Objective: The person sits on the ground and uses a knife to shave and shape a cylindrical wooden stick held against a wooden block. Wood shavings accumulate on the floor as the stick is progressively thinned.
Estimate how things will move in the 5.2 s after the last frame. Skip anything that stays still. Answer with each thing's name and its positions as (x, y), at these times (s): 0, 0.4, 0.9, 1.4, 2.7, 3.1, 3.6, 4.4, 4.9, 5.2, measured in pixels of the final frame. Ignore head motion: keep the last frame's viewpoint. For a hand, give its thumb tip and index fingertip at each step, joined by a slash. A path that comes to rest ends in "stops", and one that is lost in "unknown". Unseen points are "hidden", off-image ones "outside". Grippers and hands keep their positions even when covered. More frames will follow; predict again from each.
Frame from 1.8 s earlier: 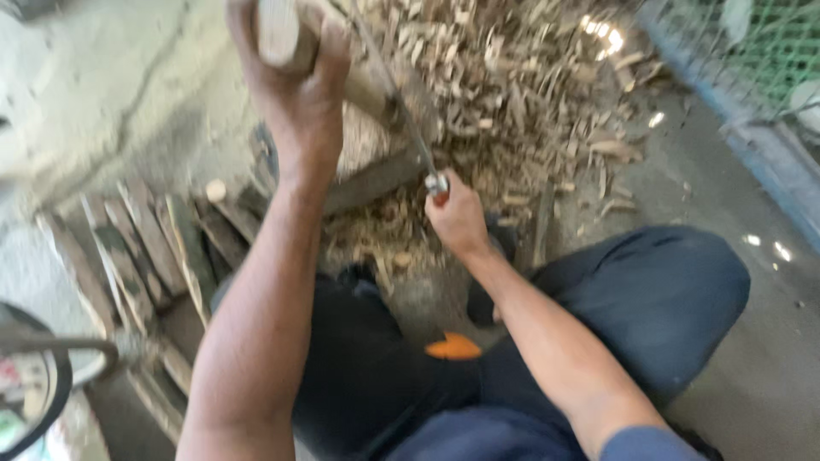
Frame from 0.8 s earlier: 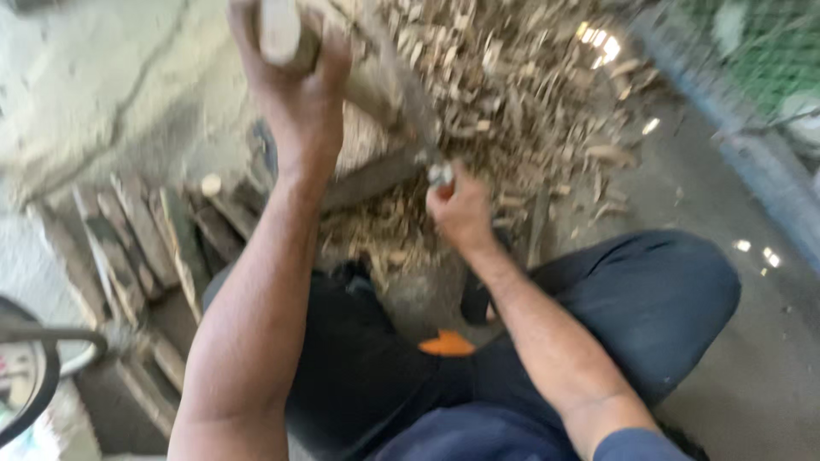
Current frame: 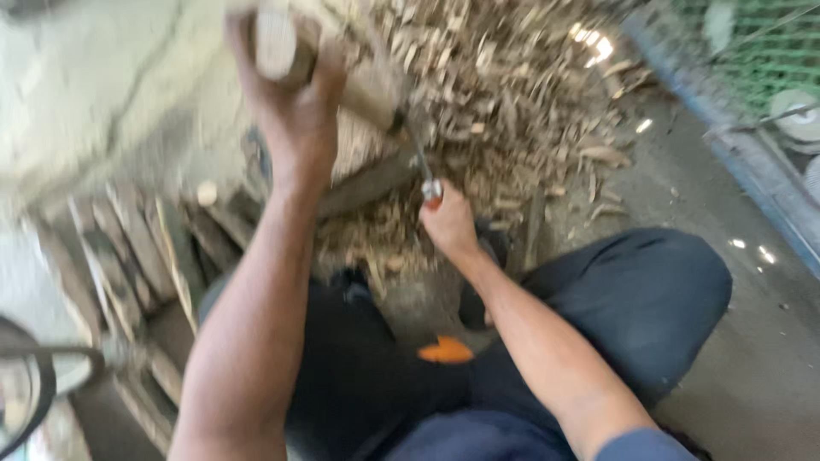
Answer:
cylindrical wooden stick: (340, 87) (335, 92) (331, 98) (333, 96) (308, 87) (306, 80) (307, 83) (333, 83) (329, 77) (320, 75)
long knife with red-brown handle: (407, 123) (424, 106) (415, 117) (413, 108) (408, 112) (397, 135) (400, 129) (426, 112) (439, 112) (418, 119)
left hand: (326, 50)/(252, 3) (319, 59)/(244, 12) (320, 48)/(242, 6) (325, 63)/(279, 21) (279, 36)/outside (275, 27)/outside (281, 33)/outside (306, 20)/(298, 25) (297, 15)/(288, 15) (294, 4)/(280, 23)
right hand: (425, 202)/(427, 189) (434, 190)/(444, 190) (432, 193)/(437, 186) (428, 196)/(438, 193) (425, 197)/(433, 190) (416, 199)/(420, 189) (421, 197)/(423, 184) (436, 192)/(447, 192) (440, 187)/(451, 190) (435, 200)/(444, 190)

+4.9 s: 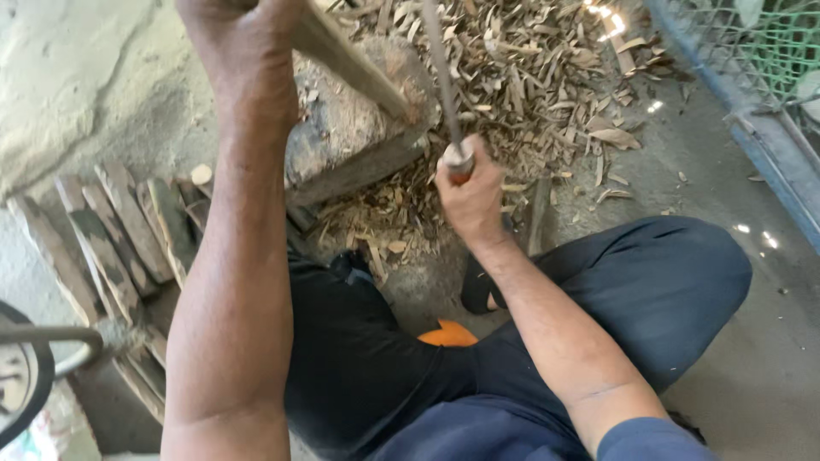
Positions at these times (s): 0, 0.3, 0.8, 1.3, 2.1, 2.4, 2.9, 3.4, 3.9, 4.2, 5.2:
cylindrical wooden stick: (331, 49) (320, 45) (316, 48) (295, 46) (304, 49) (308, 58) (308, 60) (311, 66) (328, 72) (331, 72) (333, 78)
long knife with red-brown handle: (445, 87) (423, 95) (421, 93) (411, 99) (409, 83) (417, 81) (402, 66) (393, 77) (401, 81) (363, 86) (408, 80)
left hand: outside outside outside outside outside outside outside outside (276, 15)/(261, 6) (284, 25)/(260, 7) (287, 25)/(265, 9)
right hand: (444, 167)/(455, 171) (439, 181)/(447, 171) (436, 176)/(446, 170) (418, 193)/(428, 184) (428, 170)/(436, 165) (422, 179)/(440, 185) (420, 188)/(430, 178) (416, 186)/(425, 181) (414, 189)/(429, 193) (403, 197)/(412, 188) (419, 187)/(435, 190)

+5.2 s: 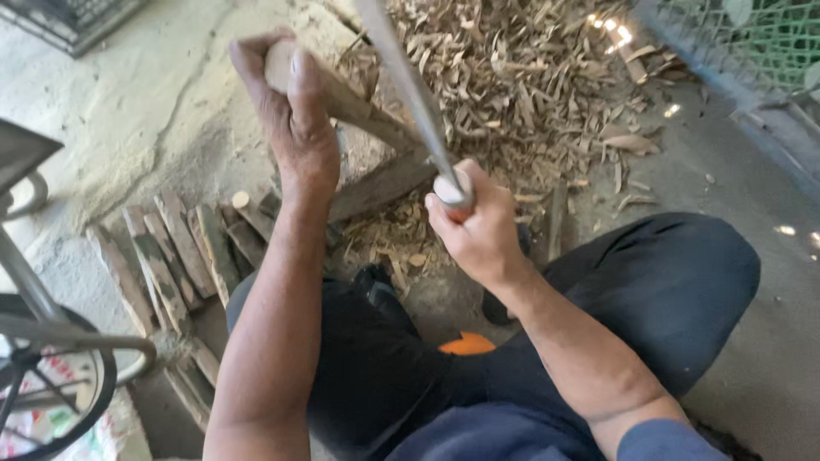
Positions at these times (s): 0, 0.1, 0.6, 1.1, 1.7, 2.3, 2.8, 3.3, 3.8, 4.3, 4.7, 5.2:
cylindrical wooden stick: (346, 105) (346, 106) (351, 108) (346, 105) (331, 102) (335, 103) (330, 98) (330, 100) (334, 96) (336, 94) (335, 86) (332, 93)
long knife with red-brown handle: (415, 102) (476, 96) (398, 116) (400, 136) (392, 128) (422, 101) (420, 90) (400, 119) (421, 99) (409, 125) (419, 100) (410, 117)
left hand: (305, 63)/(288, 53) (312, 68)/(291, 54) (305, 61)/(288, 54) (302, 55)/(275, 58) (281, 55)/(259, 50) (286, 60)/(266, 42) (271, 50)/(256, 44) (277, 56)/(257, 42) (290, 46)/(266, 32) (290, 46)/(245, 12) (283, 29)/outside (281, 42)/(262, 32)
right hand: (431, 198)/(446, 200) (438, 198)/(452, 198) (428, 210)/(437, 210) (423, 210)/(429, 206) (424, 208)/(426, 195) (440, 191)/(453, 188) (444, 195)/(458, 191) (441, 205)/(451, 199) (444, 193)/(458, 197) (446, 202)/(455, 203) (448, 193)/(457, 184) (445, 204)/(449, 192)

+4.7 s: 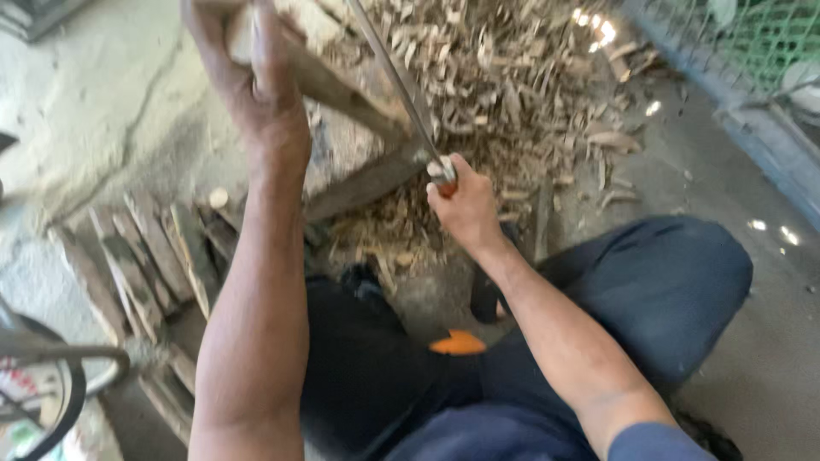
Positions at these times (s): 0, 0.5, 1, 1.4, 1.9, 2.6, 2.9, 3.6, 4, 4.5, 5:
cylindrical wooden stick: (320, 82) (317, 89) (309, 82) (313, 85) (321, 88) (327, 84) (333, 82) (325, 86) (329, 91) (291, 88) (301, 98)
long knife with red-brown handle: (405, 97) (396, 114) (407, 111) (397, 118) (387, 115) (421, 106) (419, 93) (405, 120) (408, 126) (414, 117) (405, 115)
left hand: (265, 20)/outside (262, 34)/(242, 24) (263, 18)/(229, 7) (274, 25)/(247, 17) (283, 16)/(255, 11) (293, 28)/(246, 2) (300, 22)/outside (294, 18)/outside (293, 25)/(262, 12) (213, 49)/(171, 3) (241, 41)/(210, 35)
right hand: (435, 193)/(445, 183) (433, 203)/(437, 191) (430, 199)/(441, 184) (424, 196)/(429, 181) (421, 196)/(425, 178) (433, 181)/(444, 188) (439, 187)/(448, 182) (434, 199)/(433, 193) (439, 194)/(439, 191) (427, 204)/(439, 194) (419, 199)/(427, 186)

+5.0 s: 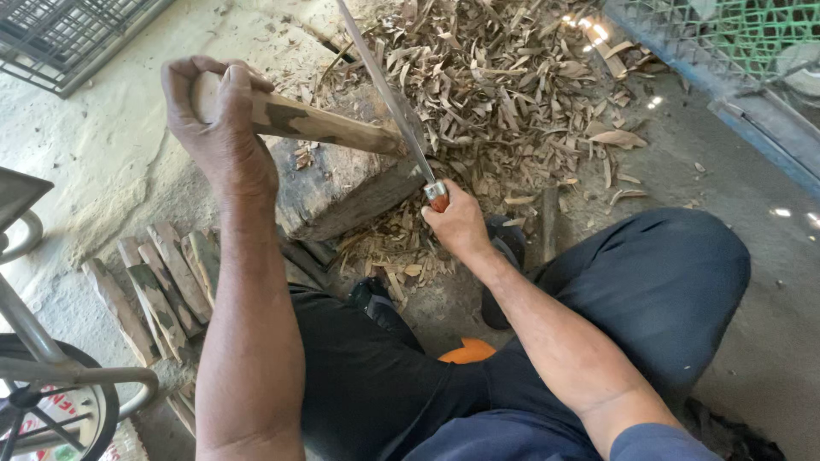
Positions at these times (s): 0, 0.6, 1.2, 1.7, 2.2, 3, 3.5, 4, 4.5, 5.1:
cylindrical wooden stick: (302, 122) (318, 117) (331, 112) (334, 111) (331, 113) (327, 115) (326, 118) (330, 120) (330, 122) (309, 118)
long knife with red-brown handle: (405, 128) (387, 123) (399, 134) (408, 128) (411, 130) (408, 137) (416, 134) (403, 136) (405, 143) (413, 134)
left hand: (244, 74)/(216, 71) (274, 71)/(256, 71) (294, 62)/(257, 44) (303, 67)/(263, 47) unknown
right hand: (424, 208)/(432, 195) (425, 204)/(438, 200) (434, 204)/(441, 198) (437, 196)/(449, 197) (439, 197)/(450, 198) (438, 206)/(441, 194) (441, 207)/(444, 197) (437, 201)/(437, 196) (432, 207)/(438, 198) (429, 213)/(435, 205)

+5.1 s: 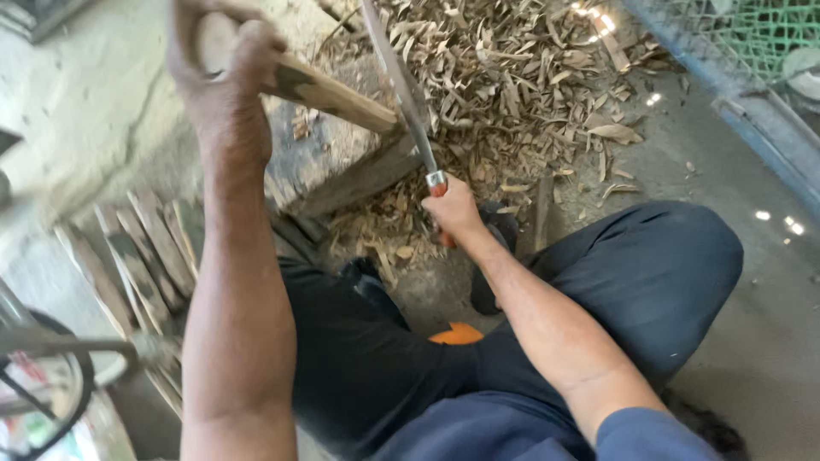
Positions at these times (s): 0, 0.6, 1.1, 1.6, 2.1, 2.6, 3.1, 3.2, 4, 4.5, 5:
cylindrical wooden stick: (305, 86) (286, 85) (286, 85) (292, 63) (351, 84) (352, 105) (303, 93) (303, 98) (297, 61) (291, 76) (293, 70)
long knife with red-brown handle: (411, 113) (375, 117) (395, 117) (398, 113) (398, 100) (400, 100) (394, 97) (395, 100) (398, 102) (397, 107) (407, 97)
left hand: (259, 31)/(230, 16) (224, 31)/(190, 22) (221, 38)/(194, 35) (307, 53)/(270, 32) (340, 52)/(360, 65) (341, 80)/(366, 85) (299, 108)/(317, 98) (300, 99)/(312, 97) (265, 49)/(238, 16) (250, 51)/outside outside
right hand: (423, 196)/(430, 188) (415, 189)/(419, 181) (421, 200)/(430, 174) (420, 194)/(424, 184) (412, 190)/(417, 184) (410, 192)/(417, 184) (390, 191)/(400, 187) (390, 191)/(400, 187) (401, 193)/(410, 181) (405, 196)/(416, 189) (409, 186)/(423, 180)

